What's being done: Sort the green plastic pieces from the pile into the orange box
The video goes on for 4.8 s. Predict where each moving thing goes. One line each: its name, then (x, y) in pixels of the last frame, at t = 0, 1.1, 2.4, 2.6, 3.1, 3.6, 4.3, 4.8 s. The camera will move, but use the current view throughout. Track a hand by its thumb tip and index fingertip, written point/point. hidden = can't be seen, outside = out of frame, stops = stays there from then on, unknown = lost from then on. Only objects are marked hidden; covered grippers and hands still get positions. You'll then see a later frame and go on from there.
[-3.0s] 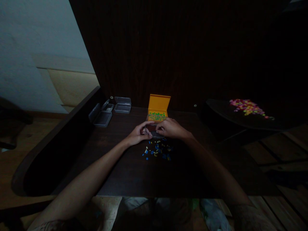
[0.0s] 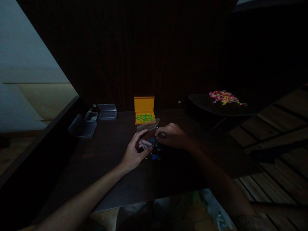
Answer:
clear plastic hinged box: (149, 134) (138, 127) (139, 128) (141, 130) (149, 135) stops
left hand: (153, 148)/(148, 131) (141, 137)/(135, 124) (141, 138)/(136, 125) (143, 140)/(138, 126) (151, 149)/(148, 132) stops
right hand: (158, 139)/(156, 138) (157, 144)/(154, 145) (156, 153)/(155, 156) (154, 146)/(153, 146) (152, 141)/(150, 141) (153, 142)/(151, 143) (153, 145)/(152, 146) (158, 143)/(155, 144)

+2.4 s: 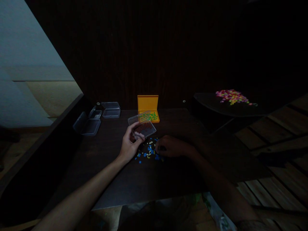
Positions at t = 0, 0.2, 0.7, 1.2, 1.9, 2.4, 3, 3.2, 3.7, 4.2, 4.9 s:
clear plastic hinged box: (143, 127) (145, 129) (153, 135) stops
left hand: (144, 137)/(139, 123) (146, 139)/(141, 124) (155, 148)/(152, 132) stops
right hand: (159, 153)/(158, 155) (157, 146)/(157, 146) (156, 140)/(154, 140) (156, 142)/(155, 142) (156, 144)/(156, 145) (162, 143)/(158, 143) (160, 143)/(157, 142) (158, 143)/(156, 143) (158, 145)/(156, 144) (158, 145)/(154, 143) (158, 144)/(151, 144)

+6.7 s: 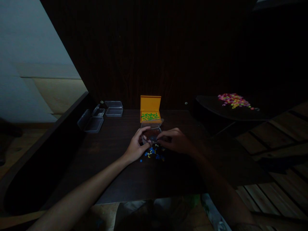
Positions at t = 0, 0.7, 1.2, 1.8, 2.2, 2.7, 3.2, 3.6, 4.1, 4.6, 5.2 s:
clear plastic hinged box: (151, 132) (157, 137) (150, 130) (148, 129) (149, 129) (149, 130) (149, 130) (149, 130) (149, 130) (155, 135) (148, 128)
left hand: (152, 143)/(151, 129) (157, 150)/(157, 134) (150, 140)/(147, 126) (148, 138)/(145, 124) (148, 139)/(146, 125) (149, 139)/(147, 125) (149, 139)/(147, 126) (149, 139)/(147, 125) (149, 139)/(147, 126) (154, 147)/(154, 131) (147, 138)/(144, 123)
right hand: (158, 143)/(157, 141) (157, 146)/(154, 145) (154, 157)/(152, 157) (149, 158)/(150, 156) (149, 157)/(151, 157) (149, 157)/(149, 156) (150, 158)/(149, 158) (149, 158)/(149, 159) (150, 154)/(149, 155) (157, 141)/(157, 142) (162, 129)/(166, 137)

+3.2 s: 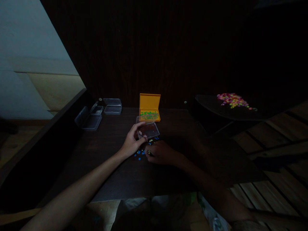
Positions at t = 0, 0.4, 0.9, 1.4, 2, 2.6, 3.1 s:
clear plastic hinged box: (148, 128) (148, 128) (148, 128) (153, 134) (146, 126) (137, 118) (133, 116)
left hand: (148, 137)/(146, 124) (148, 137)/(145, 124) (147, 138)/(146, 124) (153, 145)/(153, 130) (146, 137)/(143, 122) (140, 129)/(135, 115) (138, 126)/(132, 114)
right hand: (148, 157)/(147, 156) (148, 156)/(147, 157) (149, 153)/(148, 154) (156, 140)/(155, 140) (161, 127)/(165, 136) (168, 119)/(167, 127) (163, 129)/(165, 135)

